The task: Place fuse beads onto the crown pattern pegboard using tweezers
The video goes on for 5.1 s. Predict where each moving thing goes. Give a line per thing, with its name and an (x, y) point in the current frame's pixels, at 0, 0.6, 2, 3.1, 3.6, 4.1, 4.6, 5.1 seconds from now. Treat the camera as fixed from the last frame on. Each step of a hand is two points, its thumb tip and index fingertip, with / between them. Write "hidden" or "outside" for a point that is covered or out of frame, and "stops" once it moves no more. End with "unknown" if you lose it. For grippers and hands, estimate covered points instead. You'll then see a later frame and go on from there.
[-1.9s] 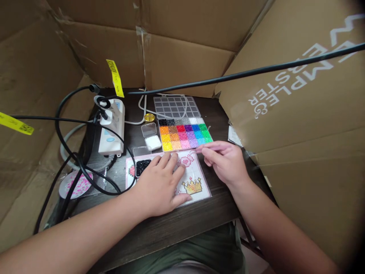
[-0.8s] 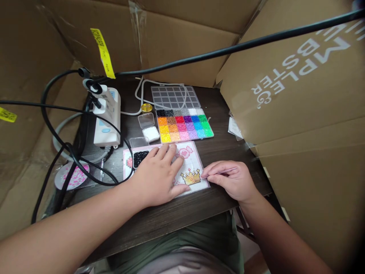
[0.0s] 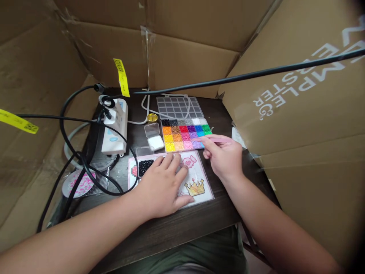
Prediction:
pink tweezers: (211, 139) (223, 185) (219, 158) (221, 167) (207, 147) (219, 157) (223, 178) (222, 178)
right hand: (199, 137)/(200, 139) (210, 190)/(213, 192) (214, 157)/(214, 158) (214, 171)/(215, 167) (193, 141)/(196, 143) (213, 157)/(212, 156) (209, 183)/(211, 184) (209, 183)/(210, 184)

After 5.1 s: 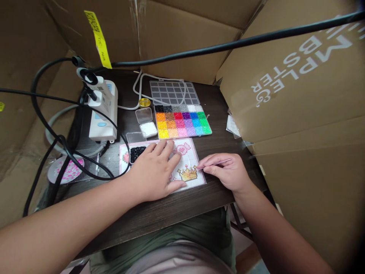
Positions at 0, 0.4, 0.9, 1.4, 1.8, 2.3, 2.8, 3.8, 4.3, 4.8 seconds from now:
pink tweezers: (214, 163) (210, 130) (194, 125) (199, 124) (199, 127) (198, 131) (202, 131) (198, 139) (201, 141) (203, 143)
left hand: (185, 182)/(179, 154) (186, 183)/(179, 156) (186, 183)/(178, 157) (185, 184)/(179, 155) (184, 184)/(178, 155) (186, 179)/(175, 156) (186, 176)/(177, 154) (179, 171)/(166, 176) (172, 166)/(174, 156) unknown
right hand: (201, 168)/(203, 169) (197, 131)/(196, 131) (184, 123)/(186, 127) (190, 121)/(190, 126) (189, 126)/(190, 129) (185, 132)/(190, 134) (194, 135)/(190, 135) (199, 143)/(193, 140) (202, 147)/(193, 144) (202, 150)/(194, 144)

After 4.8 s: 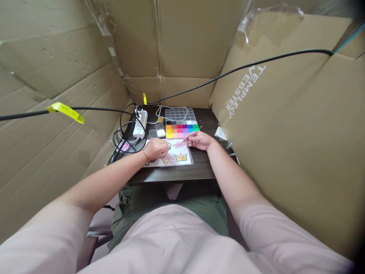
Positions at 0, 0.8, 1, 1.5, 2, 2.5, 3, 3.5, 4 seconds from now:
pink tweezers: (189, 137) (191, 138) (190, 131) (193, 104) (193, 106) (189, 125) (197, 140) (197, 138) (199, 142)
right hand: (188, 140)/(186, 139) (190, 141)/(189, 140) (190, 135)/(188, 134) (190, 105)/(191, 105) (189, 108)/(190, 109) (185, 126)/(185, 125) (194, 141)/(194, 143) (193, 138)/(193, 139) (193, 142)/(193, 145)

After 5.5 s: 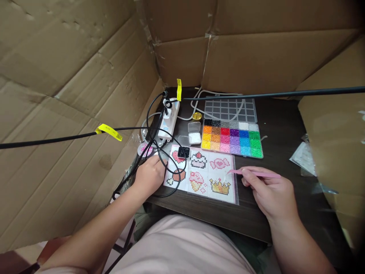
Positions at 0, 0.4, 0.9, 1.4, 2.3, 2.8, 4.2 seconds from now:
pink tweezers: (253, 173) (252, 172) (255, 172) (254, 171) (256, 173) (257, 173) (249, 191)
left hand: (161, 164)/(163, 168) (163, 162)/(164, 167) (177, 153)/(177, 155) (178, 168)/(180, 163) (160, 168)/(153, 163) (163, 181)/(151, 185) (207, 199)/(210, 198)
right hand: (240, 169)/(239, 173) (240, 168)/(239, 170) (243, 168)/(241, 169) (241, 168)/(239, 170) (242, 168)/(241, 169) (246, 169)/(244, 170) (234, 190)/(232, 191)

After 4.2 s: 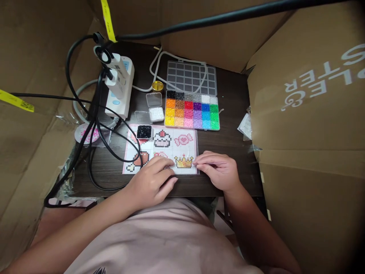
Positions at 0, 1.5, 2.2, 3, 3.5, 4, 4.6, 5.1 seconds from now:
pink tweezers: (209, 162) (225, 109) (202, 117) (210, 155) (204, 158) (209, 149) (217, 125) (205, 160)
right hand: (196, 164)/(195, 166) (218, 106)/(215, 108) (192, 113)/(191, 117) (200, 154)/(198, 155) (193, 159)/(192, 162) (200, 148)/(198, 150) (202, 125)/(200, 124) (194, 160)/(191, 163)

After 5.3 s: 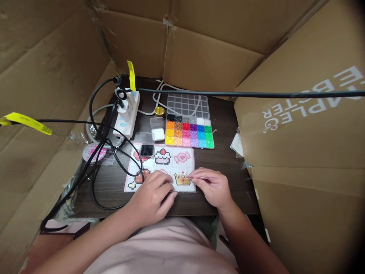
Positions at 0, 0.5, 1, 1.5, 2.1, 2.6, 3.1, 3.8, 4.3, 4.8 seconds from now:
pink tweezers: (202, 178) (202, 177) (201, 177) (201, 178) (204, 168) (203, 137) (203, 174) (204, 184) (200, 189) (200, 190)
right hand: (192, 177)/(190, 180) (193, 176)/(191, 179) (192, 177)/(189, 179) (191, 178)/(189, 180) (198, 165)/(197, 166) (192, 134)/(191, 138) (195, 172)/(192, 173) (195, 178)/(192, 177) (192, 184)/(187, 181) (192, 183)/(187, 182)

